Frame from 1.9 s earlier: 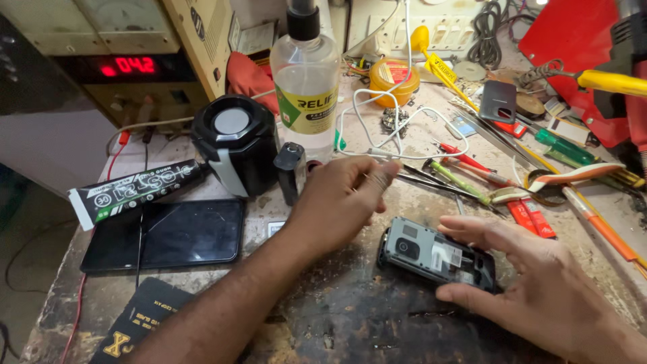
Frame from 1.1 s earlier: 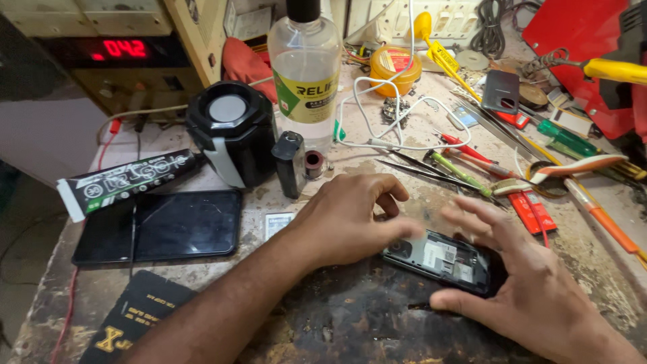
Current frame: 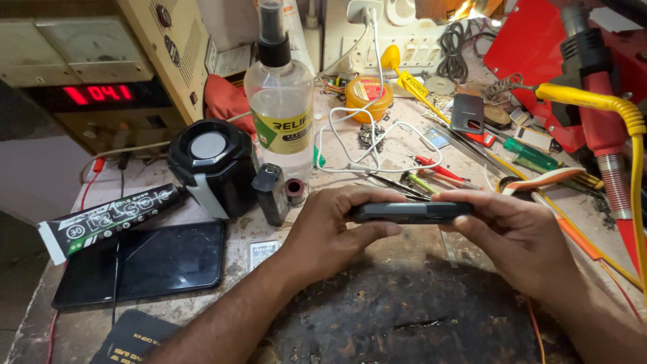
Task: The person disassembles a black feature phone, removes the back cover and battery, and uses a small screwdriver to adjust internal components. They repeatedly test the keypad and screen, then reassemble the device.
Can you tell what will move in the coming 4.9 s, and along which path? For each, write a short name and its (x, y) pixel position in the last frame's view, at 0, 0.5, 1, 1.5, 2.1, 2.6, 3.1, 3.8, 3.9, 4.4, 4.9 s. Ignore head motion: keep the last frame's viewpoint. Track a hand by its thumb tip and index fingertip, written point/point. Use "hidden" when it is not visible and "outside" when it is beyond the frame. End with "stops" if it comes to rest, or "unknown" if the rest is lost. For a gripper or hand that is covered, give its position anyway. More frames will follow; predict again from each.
black feature phone: (411, 211) (401, 204) (391, 182) (410, 200) (412, 201) (421, 209) (424, 196) (409, 188) (405, 186) (404, 180) (421, 188)
left hand: (397, 234)/(401, 201) (393, 219)/(394, 194) (386, 204)/(381, 177) (404, 219)/(396, 192) (403, 223)/(399, 191) (406, 227)/(402, 201) (395, 216)/(392, 181) (358, 197)/(381, 167) (354, 196)/(364, 155) (368, 183)/(372, 158) (385, 204)/(395, 180)
right hand: (461, 223)/(446, 200) (429, 227)/(425, 185) (429, 211)/(413, 179) (431, 211)/(430, 183) (435, 210)/(436, 182) (431, 222)/(435, 186) (445, 209)/(452, 169) (448, 200)/(457, 175) (449, 201)/(460, 182) (472, 166)/(448, 142) (476, 172)/(453, 165)

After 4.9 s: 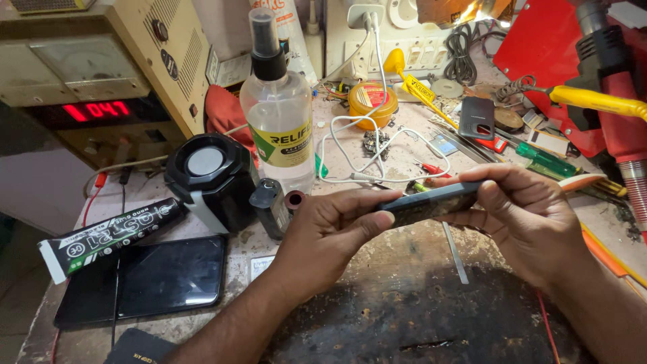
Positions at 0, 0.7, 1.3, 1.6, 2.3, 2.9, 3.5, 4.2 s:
black feature phone: (430, 203) (421, 219) (440, 239) (416, 196) (412, 179) (411, 179) (400, 184) (403, 184)
left hand: (391, 221)/(401, 195) (408, 237)/(406, 210) (407, 254)/(416, 237) (398, 232)/(404, 205) (402, 247)/(396, 173) (404, 248)/(392, 176) (389, 218)/(393, 191) (392, 226)/(396, 190)
right hand: (489, 185)/(464, 177) (454, 230)/(445, 199) (451, 214)/(456, 179) (426, 225)/(411, 193) (412, 201)/(402, 174) (419, 200)/(404, 171) (425, 198)/(398, 175) (419, 207)/(400, 174)

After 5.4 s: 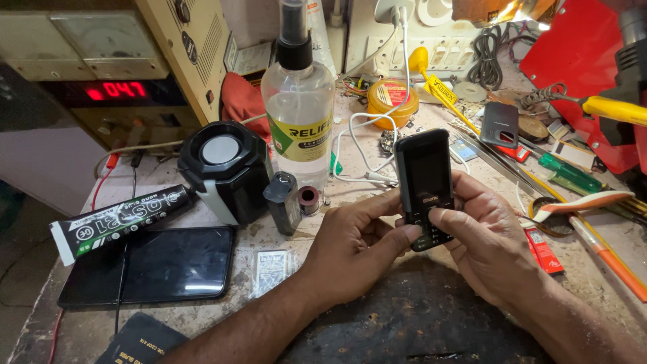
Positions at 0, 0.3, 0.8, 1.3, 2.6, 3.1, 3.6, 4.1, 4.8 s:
black feature phone: (426, 189) (426, 190) (421, 192) (420, 196) (419, 196) (418, 194) (417, 195) (406, 199) (404, 202)
left hand: (413, 236)/(419, 193) (413, 237)/(419, 195) (409, 217)/(415, 192) (407, 212)/(416, 211) (407, 215)/(414, 200) (404, 213)/(413, 200) (404, 212)/(414, 200) (395, 214)/(402, 194) (399, 214)/(404, 193)
right hand: (436, 213)/(420, 178) (435, 212)/(423, 178) (432, 211)/(417, 182) (425, 213)/(415, 182) (433, 217)/(419, 181) (427, 225)/(413, 181) (426, 225)/(413, 178) (438, 212)/(410, 173) (421, 227)/(423, 191)

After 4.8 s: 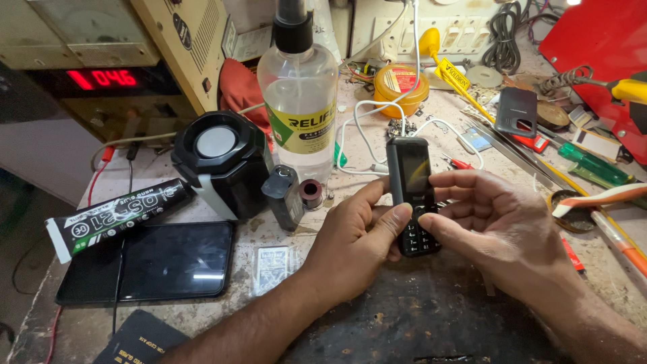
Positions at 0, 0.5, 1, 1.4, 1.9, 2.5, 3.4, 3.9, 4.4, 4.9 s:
black feature phone: (413, 196) (413, 198) (416, 198) (419, 196) (408, 179) (412, 187) (398, 191) (401, 200) (403, 183) (402, 188)
left hand: (408, 209)/(413, 187) (407, 212)/(414, 188) (408, 217)/(411, 184) (413, 218)/(415, 189) (412, 212)/(399, 174) (418, 228)/(416, 201) (410, 207)/(401, 188) (411, 217)/(407, 198) (403, 207)/(357, 135) (400, 213)/(357, 134)
right hand: (431, 223)/(433, 184) (427, 221)/(429, 187) (428, 219)/(431, 190) (427, 214)/(439, 196) (438, 203)/(429, 168) (438, 206)/(428, 176) (427, 215)/(413, 175) (431, 202)/(418, 185) (441, 220)/(430, 177) (423, 235)/(416, 171)

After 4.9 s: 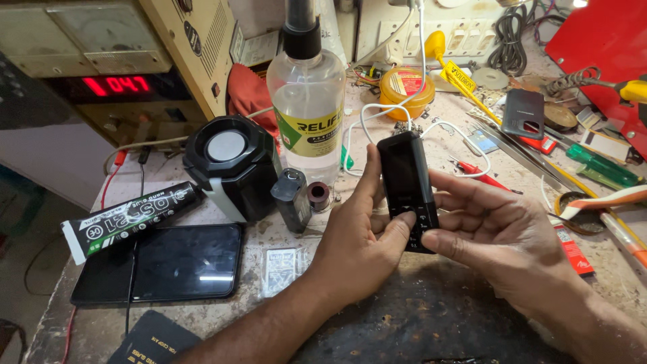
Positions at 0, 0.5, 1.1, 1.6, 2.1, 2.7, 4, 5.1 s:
black feature phone: (408, 192) (418, 183) (451, 199) (433, 188) (432, 192) (437, 193) (436, 190) (434, 187)
left hand: (407, 217)/(363, 140) (414, 218)/(379, 138) (418, 223)/(424, 191) (419, 211)/(418, 151) (416, 220)/(416, 167) (422, 223)/(421, 167) (421, 218)/(418, 167) (427, 228)/(414, 184)
right hand: (431, 239)/(422, 176) (447, 221)/(442, 177) (447, 229)/(444, 203) (437, 221)/(428, 193) (446, 216)/(430, 186) (447, 216)/(433, 184) (455, 214)/(434, 179) (455, 216)/(434, 174)

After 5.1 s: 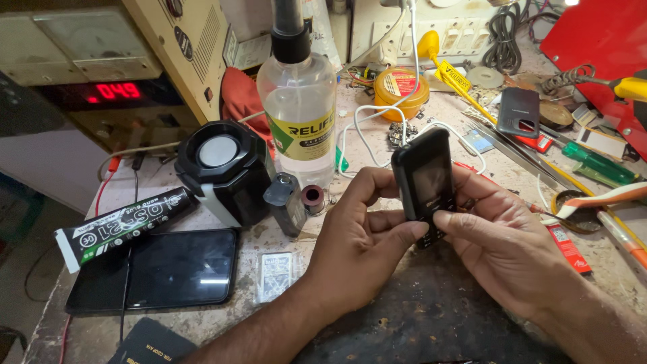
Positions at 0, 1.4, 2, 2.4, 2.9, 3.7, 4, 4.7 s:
black feature phone: (427, 187) (407, 184) (411, 183) (400, 186) (395, 173) (397, 174) (399, 172) (405, 173)
left hand: (420, 229)/(406, 185) (400, 203)/(395, 160) (400, 205)/(392, 163) (389, 195)/(385, 162) (385, 189)/(374, 153) (388, 193)/(378, 154) (388, 196)/(379, 151) (394, 200)/(382, 153)
right hand: (449, 216)/(428, 173) (419, 243)/(405, 191) (414, 245)/(404, 196) (445, 212)/(453, 153) (439, 219)/(414, 200) (440, 219)/(416, 200) (441, 219)/(415, 201) (429, 228)/(414, 204)

